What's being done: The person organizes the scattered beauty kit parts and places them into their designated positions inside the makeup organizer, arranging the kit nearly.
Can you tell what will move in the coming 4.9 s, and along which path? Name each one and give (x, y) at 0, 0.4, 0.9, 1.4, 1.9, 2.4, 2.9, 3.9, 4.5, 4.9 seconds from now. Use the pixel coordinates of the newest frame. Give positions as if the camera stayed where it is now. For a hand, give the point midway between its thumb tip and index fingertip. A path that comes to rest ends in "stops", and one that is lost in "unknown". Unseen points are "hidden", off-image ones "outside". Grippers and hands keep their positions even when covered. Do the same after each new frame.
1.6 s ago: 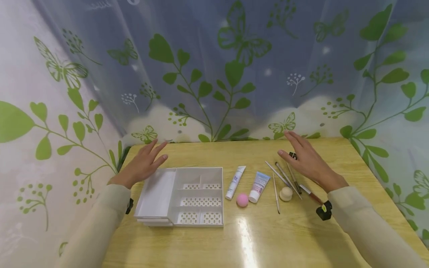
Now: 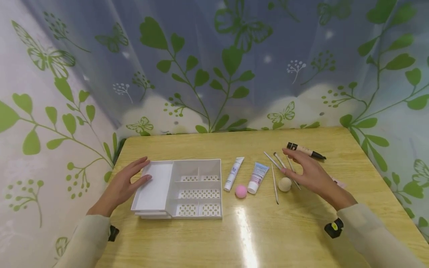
beige makeup sponge: (285, 185) (285, 185) (285, 185) (285, 184) (282, 184) (270, 179) (255, 177) (231, 180) (217, 181) (209, 185)
right hand: (279, 158) (280, 163) (281, 175) (281, 180) (279, 179) (267, 176) (254, 173) (230, 178) (217, 179) (208, 182)

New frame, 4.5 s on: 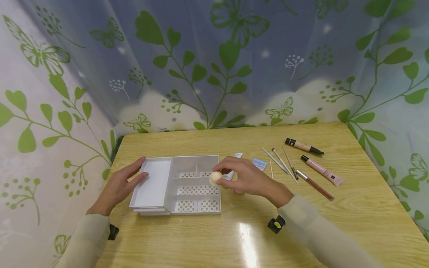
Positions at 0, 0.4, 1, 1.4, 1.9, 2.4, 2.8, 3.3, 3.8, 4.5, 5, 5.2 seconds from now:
beige makeup sponge: (216, 178) (207, 182) (197, 185) (192, 189) (187, 198) (185, 202) stops
right hand: (216, 176) (207, 179) (197, 183) (192, 186) (187, 195) (185, 198) (184, 199) (185, 200) (192, 193) (216, 179) (226, 176) (230, 176)

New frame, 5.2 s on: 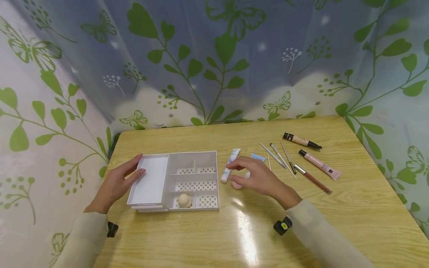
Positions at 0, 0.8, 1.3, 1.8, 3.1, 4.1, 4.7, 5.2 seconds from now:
pink makeup sponge: (237, 184) (237, 183) (237, 183) (237, 183) (229, 176) (215, 184) (208, 194) (205, 199)
right hand: (228, 172) (236, 174) (235, 177) (234, 177) (227, 171) (214, 180) (206, 190) (203, 196)

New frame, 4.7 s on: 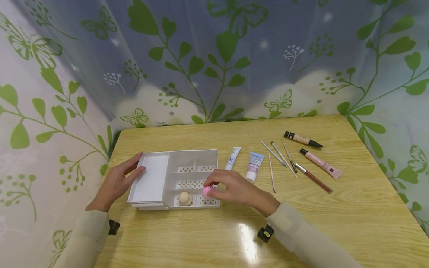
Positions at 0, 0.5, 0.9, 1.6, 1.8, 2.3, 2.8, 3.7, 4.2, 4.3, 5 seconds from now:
right hand: (206, 189) (204, 194) (202, 196) (203, 196) (204, 193) (211, 181) (228, 169) (265, 149) (277, 145) (278, 144) (281, 148)

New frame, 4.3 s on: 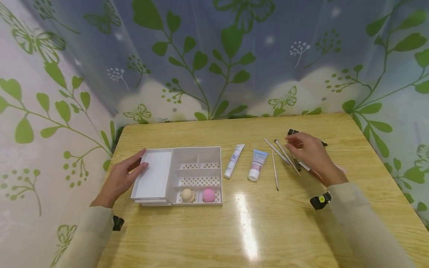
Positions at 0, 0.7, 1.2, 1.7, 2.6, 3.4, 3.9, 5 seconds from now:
thin beige-handled makeup brush: (295, 159) (295, 159) (292, 154) (292, 147) (265, 141) (248, 144) (236, 143) (207, 151)
right hand: (282, 143) (285, 146) (286, 149) (286, 144) (261, 139) (245, 142) (234, 143) (207, 148)

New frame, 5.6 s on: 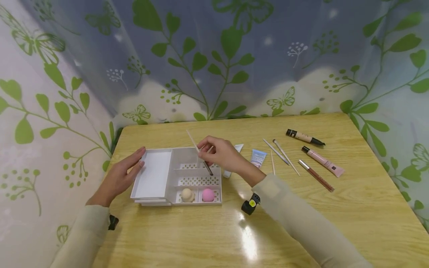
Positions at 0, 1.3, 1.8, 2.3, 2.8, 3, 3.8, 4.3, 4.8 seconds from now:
thin beige-handled makeup brush: (200, 153) (170, 164) (160, 166) (156, 167) (151, 171) (147, 176) stops
left hand: (149, 155) (144, 163) stops
right hand: (199, 151) (171, 161) (162, 163) (157, 164) (154, 164) (155, 163) (171, 165) (194, 158) (223, 148)

